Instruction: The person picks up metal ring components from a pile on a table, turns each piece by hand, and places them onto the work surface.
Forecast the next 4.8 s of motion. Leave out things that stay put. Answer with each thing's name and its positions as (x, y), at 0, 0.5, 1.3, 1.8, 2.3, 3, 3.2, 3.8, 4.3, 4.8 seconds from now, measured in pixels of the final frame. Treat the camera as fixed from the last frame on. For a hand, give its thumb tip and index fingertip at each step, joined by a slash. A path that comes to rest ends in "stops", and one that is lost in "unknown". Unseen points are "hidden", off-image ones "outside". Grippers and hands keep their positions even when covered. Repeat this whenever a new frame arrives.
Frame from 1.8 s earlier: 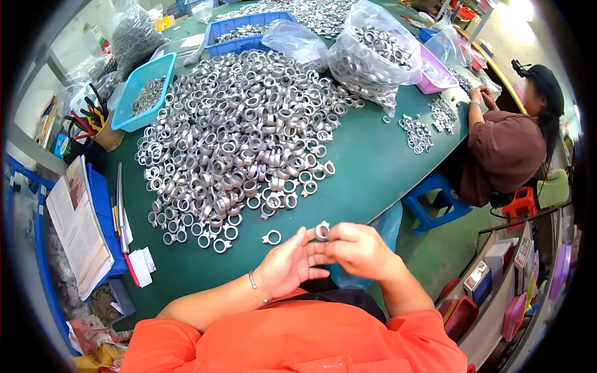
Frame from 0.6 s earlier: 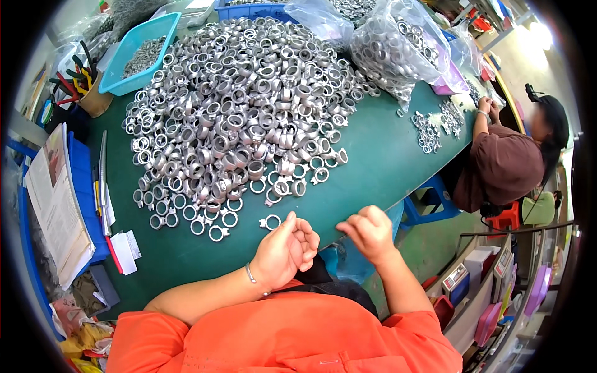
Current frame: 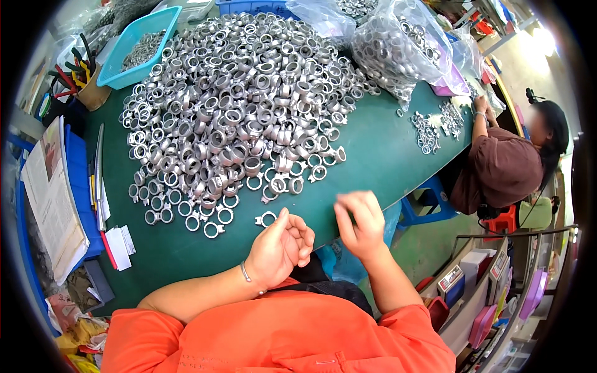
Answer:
silver metal ring: hidden (324, 202) (331, 202) (296, 238) (295, 238) (295, 238) stops
silver metal ring: (296, 186) (296, 186) (296, 186) (296, 185) (319, 201) (331, 207) (332, 207) (307, 238) stops
silver metal ring: hidden hidden hidden hidden hidden (278, 182) (278, 182) (285, 186) (313, 196) (321, 201)
left hand: (281, 208)/(303, 228) (287, 211)/(306, 231) (284, 209)/(304, 229) (294, 215)/(303, 231) (295, 216)/(304, 229) (296, 216)/(304, 230) (294, 215)/(305, 230) (303, 220)/(307, 227) stops
right hand: (335, 210)/(340, 204) (325, 206)/(332, 196) (338, 198)/(329, 194) (301, 198)/(305, 192) (319, 214)/(323, 207) (331, 202)/(322, 196) (332, 205)/(324, 196) (285, 197)/(292, 186) (319, 209)/(323, 191) (325, 196)/(316, 191)

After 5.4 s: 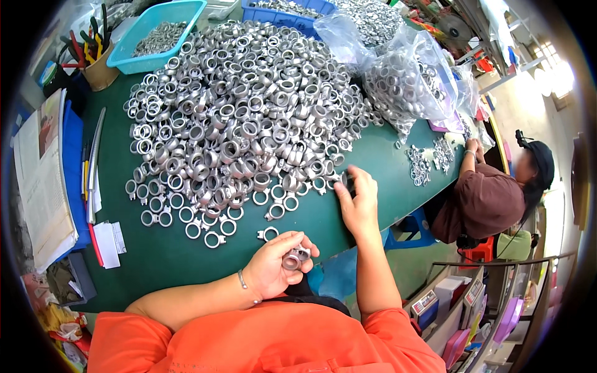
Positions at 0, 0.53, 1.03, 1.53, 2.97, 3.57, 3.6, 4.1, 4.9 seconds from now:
silver metal ring: (344, 179) (341, 206) (345, 213) hidden hidden hidden hidden hidden hidden
silver metal ring: (332, 182) (332, 182) (332, 182) (334, 188) (352, 218) hidden hidden hidden hidden
silver metal ring: (319, 185) (319, 185) (319, 185) (319, 185) (319, 185) (331, 193) (328, 196) (333, 217) (301, 245)
right hand: (341, 185)/(350, 173) (345, 212)/(347, 196) (347, 210)/(345, 202) (327, 195)/(336, 189) (352, 218)/(339, 211) (329, 203)/(335, 203) (325, 205)/(332, 202) (332, 227)/(336, 222) (317, 233)/(315, 219)

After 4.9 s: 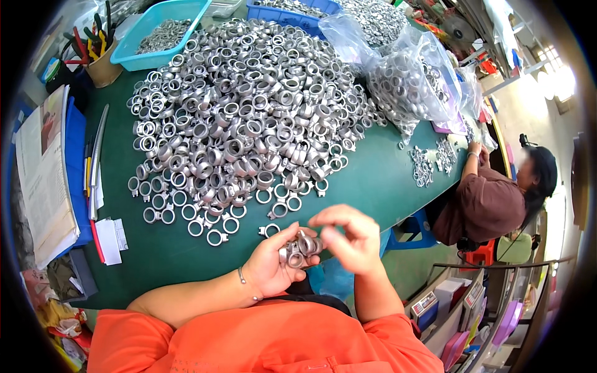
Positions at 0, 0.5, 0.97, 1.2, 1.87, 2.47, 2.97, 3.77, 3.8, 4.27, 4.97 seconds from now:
silver metal ring: (321, 186) (325, 189) (340, 206) (343, 205) (352, 209) (349, 219) (347, 220) (349, 226) (349, 226) (351, 230) hidden
silver metal ring: hidden hidden (326, 192) (326, 192) (331, 201) (330, 207) (326, 209) (332, 214) (332, 214) (337, 221) (352, 210)
silver metal ring: hidden hidden (325, 181) (325, 181) (334, 192) stops
right hand: (322, 234)/(320, 220) (331, 196)/(334, 187) (344, 203)/(338, 198) (346, 205)/(340, 201) (329, 207)/(337, 201) (329, 216)/(342, 197) (329, 220)/(339, 195) (327, 223)/(340, 207) (326, 223)/(338, 208) (330, 232)/(338, 211) (351, 218)/(356, 199)

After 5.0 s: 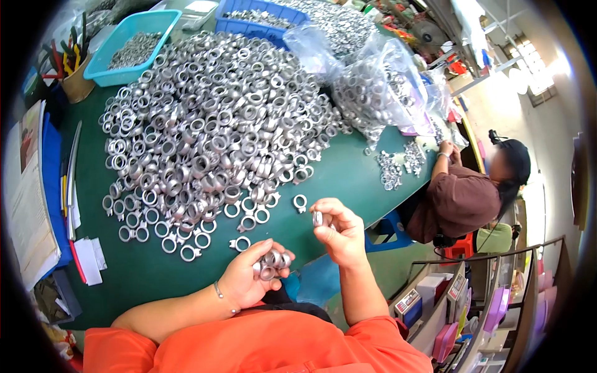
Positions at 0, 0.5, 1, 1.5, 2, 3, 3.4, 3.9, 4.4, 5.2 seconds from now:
silver metal ring: hidden hidden (315, 224) (323, 241) (330, 247) (343, 257) hidden hidden hidden hidden
silver metal ring: (299, 201) (299, 201) (299, 214) (319, 218) (329, 226) (347, 240) hidden hidden hidden hidden
left hand: (266, 241)/(280, 252) (266, 241)/(279, 251) (267, 241)/(281, 253) (264, 242)/(280, 252) (265, 242)/(280, 252) (300, 280)/(297, 274) (278, 299)/(271, 296) (274, 301)/(269, 295) (276, 306)/(274, 296) (277, 308)/(276, 297)
right hand: (317, 227)/(321, 208) (390, 110)/(394, 103) (295, 224)/(301, 206) (330, 212)/(315, 211) (313, 185)/(308, 185) (356, 227)/(345, 232) (337, 254)/(338, 262) (239, 228)/(233, 202) (317, 238)/(314, 226) (322, 235)/(316, 230)

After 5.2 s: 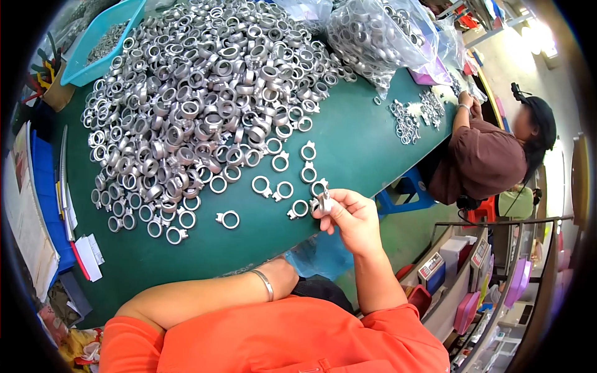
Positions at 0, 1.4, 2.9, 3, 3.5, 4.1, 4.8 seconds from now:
silver metal ring: (323, 203) (328, 230) hidden hidden hidden hidden hidden
silver metal ring: (319, 188) (319, 188) (344, 232) (342, 241) hidden hidden hidden
silver metal ring: (299, 209) (299, 209) (299, 209) (299, 209) (308, 217) (322, 243) hidden
silver metal ring: (309, 173) (309, 173) (309, 173) (309, 173) (309, 173) (309, 173) (315, 212)
right hand: (329, 201)/(322, 195) (335, 235)/(332, 223) (341, 229)/(335, 223) (342, 234)/(332, 232) (312, 225)/(314, 219) (329, 221)/(323, 214) (326, 214)/(326, 202)

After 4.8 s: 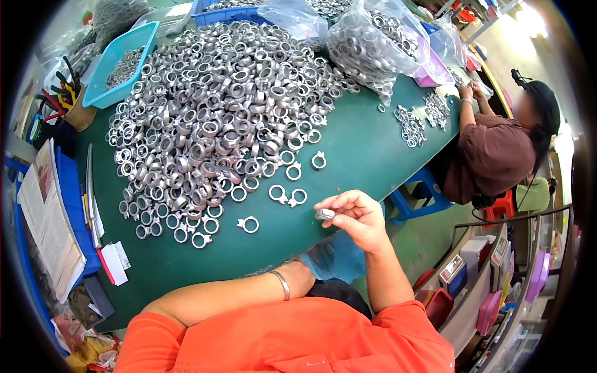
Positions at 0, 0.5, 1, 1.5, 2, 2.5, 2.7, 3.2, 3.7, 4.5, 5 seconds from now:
silver metal ring: (319, 161) (319, 161) (319, 161) (319, 161) (319, 161) (325, 180) (330, 189) (346, 197) (356, 227) hidden hidden
left hand: (301, 292)/(303, 278) (303, 289)/(300, 281) (301, 290)/(300, 280) (301, 283)/(299, 277) (302, 285)/(304, 277) (302, 288)/(304, 278) (303, 287)/(305, 278) (301, 291)/(304, 278) (301, 289)/(302, 277) (321, 275)/(318, 270) unknown
right hand: (336, 216)/(336, 205) (345, 203)/(341, 201) (385, 168)/(387, 170) (410, 253)/(412, 249) (349, 166)/(351, 160) (326, 189)/(335, 165) (332, 197)/(346, 173) (347, 195)/(338, 187) (356, 224)/(349, 216) (145, 283)/(125, 288) (106, 296)/(102, 293)

